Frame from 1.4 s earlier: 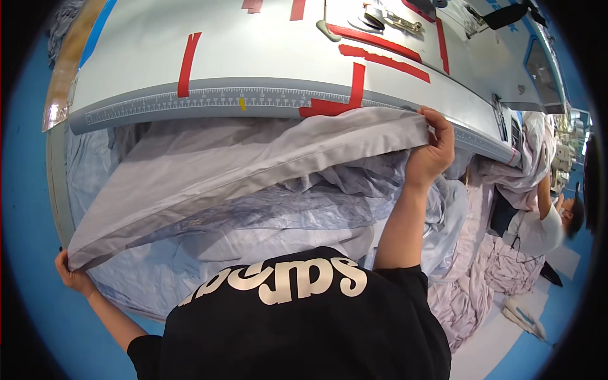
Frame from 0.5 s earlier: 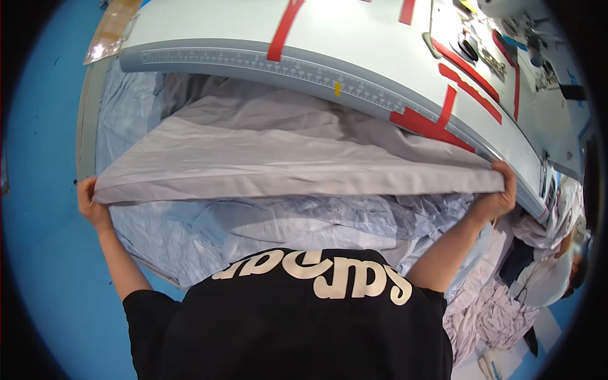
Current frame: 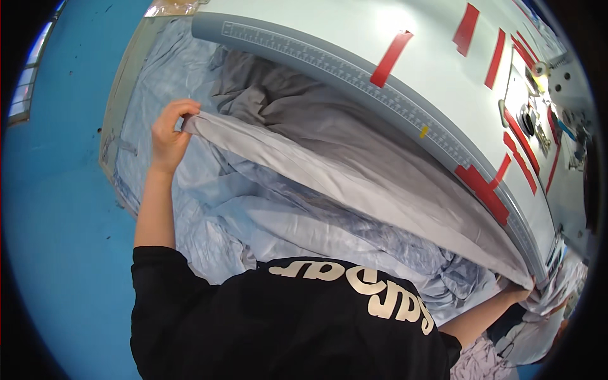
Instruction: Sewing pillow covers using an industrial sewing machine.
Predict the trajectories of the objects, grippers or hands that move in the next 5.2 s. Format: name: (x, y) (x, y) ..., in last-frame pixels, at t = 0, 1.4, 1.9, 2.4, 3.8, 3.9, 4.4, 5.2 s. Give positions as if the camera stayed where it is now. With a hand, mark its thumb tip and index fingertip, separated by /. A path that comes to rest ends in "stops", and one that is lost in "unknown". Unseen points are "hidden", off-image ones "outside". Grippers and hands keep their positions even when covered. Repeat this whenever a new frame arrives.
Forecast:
grey and light blue fabric cover: (347, 176) (328, 189) (324, 191) (323, 189) (374, 210) (378, 212) (321, 181) (278, 170)
left hand: (191, 122)/(194, 109) (185, 139)/(182, 142) (190, 114)/(197, 120) (192, 117)/(200, 120) (175, 115)/(180, 117) (173, 115)/(179, 116) (189, 112)/(196, 115) (258, 141)/(259, 132)
right hand: (531, 276)/(530, 266) (528, 272)/(526, 262) (530, 265)/(527, 257) (530, 265)/(527, 257) (522, 264)/(521, 257) (522, 265)/(520, 257) (506, 255)/(510, 250) (276, 158)/(272, 131)

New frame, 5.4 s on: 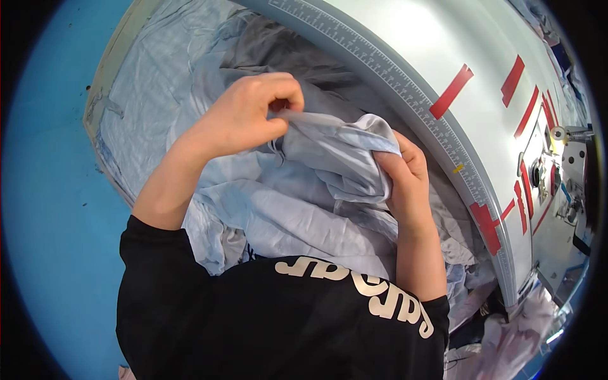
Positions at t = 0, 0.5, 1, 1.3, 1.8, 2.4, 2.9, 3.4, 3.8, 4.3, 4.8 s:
grey and light blue fabric cover: (333, 161) (342, 150) (336, 151) (356, 166) (365, 163) (381, 170) (384, 175) (382, 195) (356, 191) (436, 235) (432, 224)
left hand: (280, 117)/(289, 109) (262, 98)/(271, 102) (274, 102)/(286, 108) (266, 123)/(274, 118) (290, 102)/(285, 105) (271, 98)/(265, 105) (261, 92)/(255, 96) (228, 134)/(241, 115) (154, 63)/(154, 53) (381, 209)/(415, 213) (148, 11)/outside
right hand: (376, 158)/(361, 138) (430, 160)/(406, 142) (425, 165)/(405, 147) (458, 186)/(439, 163) (502, 208)/(493, 188) (496, 204)/(486, 181) (478, 207)/(469, 187) (398, 232)/(405, 218) (422, 243)/(428, 232) (419, 255)/(429, 250) (462, 264)/(474, 256)

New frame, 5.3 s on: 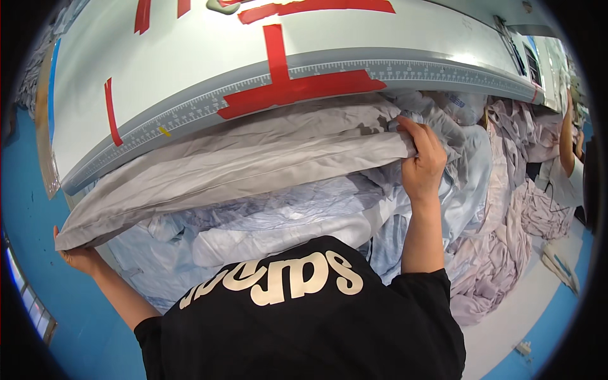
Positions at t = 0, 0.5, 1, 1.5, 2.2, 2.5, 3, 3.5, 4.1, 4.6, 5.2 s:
grey and light blue fabric cover: (252, 176) (282, 181) (302, 175) (317, 170) (306, 156) (271, 104) (216, 102) (191, 135) (161, 194) (208, 199) (128, 158)
left hand: (59, 241)/(56, 225) (51, 246)/(48, 232) (60, 238)/(57, 226) (62, 231)/(60, 223) (62, 209)/(68, 200) (47, 162)/(53, 158) (60, 125)/(61, 135) (64, 116)/(61, 124) (62, 117)/(55, 113) (175, 208)/(173, 196) unknown
right hand: (416, 146)/(405, 120) (458, 160)/(457, 136) (459, 164)/(464, 158) (466, 167)/(473, 165) (499, 145)/(494, 139) (524, 95)/(519, 92) (519, 89)/(516, 85) (521, 80)/(532, 82) (262, 203)/(249, 193) (382, 42)/(349, 34) (391, 93)/(380, 96)

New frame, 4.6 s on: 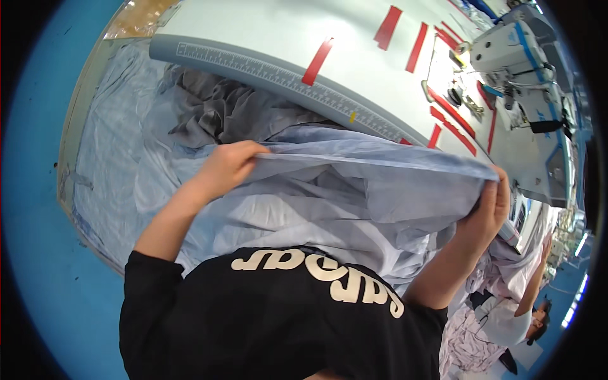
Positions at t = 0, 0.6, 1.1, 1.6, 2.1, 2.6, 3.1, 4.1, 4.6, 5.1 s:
grey and light blue fabric cover: (347, 180) (348, 108) (369, 88) (380, 82) (403, 69) (410, 71) (410, 68) (368, 80) (331, 110) (350, 111)
metal swing-arm seam guide: (455, 96) (455, 96) (455, 96) (452, 97) hidden hidden hidden (491, 155) stops
left hand: (251, 163)/(260, 153) outside outside (405, 8)/outside (426, 10)/outside (455, 21)/(449, 11) (455, 18)/(449, 8) outside (369, 38)/(375, 7) (358, 22)/outside
right hand: (491, 176)/(484, 167) (451, 192)/(445, 191) (476, 155)/(475, 140) (452, 133)/(456, 112) (446, 140)/(444, 123) (449, 122)/(447, 102) (449, 114)/(448, 96) (396, 224)/(393, 211) (350, 230)/(341, 217) (405, 230)/(399, 219)

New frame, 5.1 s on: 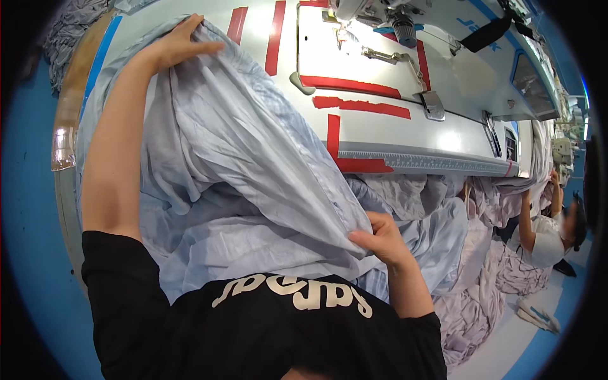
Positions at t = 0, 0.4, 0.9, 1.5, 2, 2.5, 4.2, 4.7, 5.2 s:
grey and light blue fabric cover: (237, 157) (238, 146) (258, 113) (277, 112) (274, 131) (268, 174) (270, 163) (257, 176) (256, 171)
left hand: (216, 56)/(203, 17) (238, 37)/(216, 2) (288, 12)/outside (318, 1)/outside (312, 30)/(314, 1) (235, 141)/(242, 87) (301, 223)/(303, 194) (259, 239)/(269, 222) unknown
right hand: (351, 238)/(345, 225) (345, 233)/(345, 236) (344, 251)/(341, 249) (334, 247)/(335, 248) (319, 259)/(314, 250) (317, 284)/(314, 278) (304, 296)/(311, 293) (276, 294)/(270, 287) (304, 261)/(304, 255)

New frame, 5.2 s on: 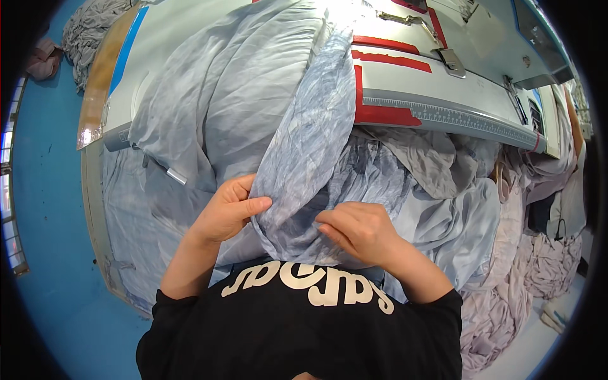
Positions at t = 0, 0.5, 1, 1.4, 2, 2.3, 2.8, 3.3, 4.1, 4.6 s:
grey and light blue fabric cover: (272, 127) (272, 122) (258, 98) (279, 71) (285, 57) (288, 54) (288, 56) (282, 49) hidden hidden
black thread snips: (516, 100) (516, 100) (516, 100) (516, 100) (516, 100) (516, 99) (476, 100) (384, 50) (381, 50) (378, 50)
right hand: (324, 228)/(325, 220) (403, 138)/(398, 123) (363, 141)/(355, 125) (369, 122)/(345, 110) (490, 95)/(491, 80) (513, 106)/(516, 93) (476, 83)/(469, 78) (394, 59)/(389, 38) (393, 59)/(388, 40) (389, 58)/(382, 40)

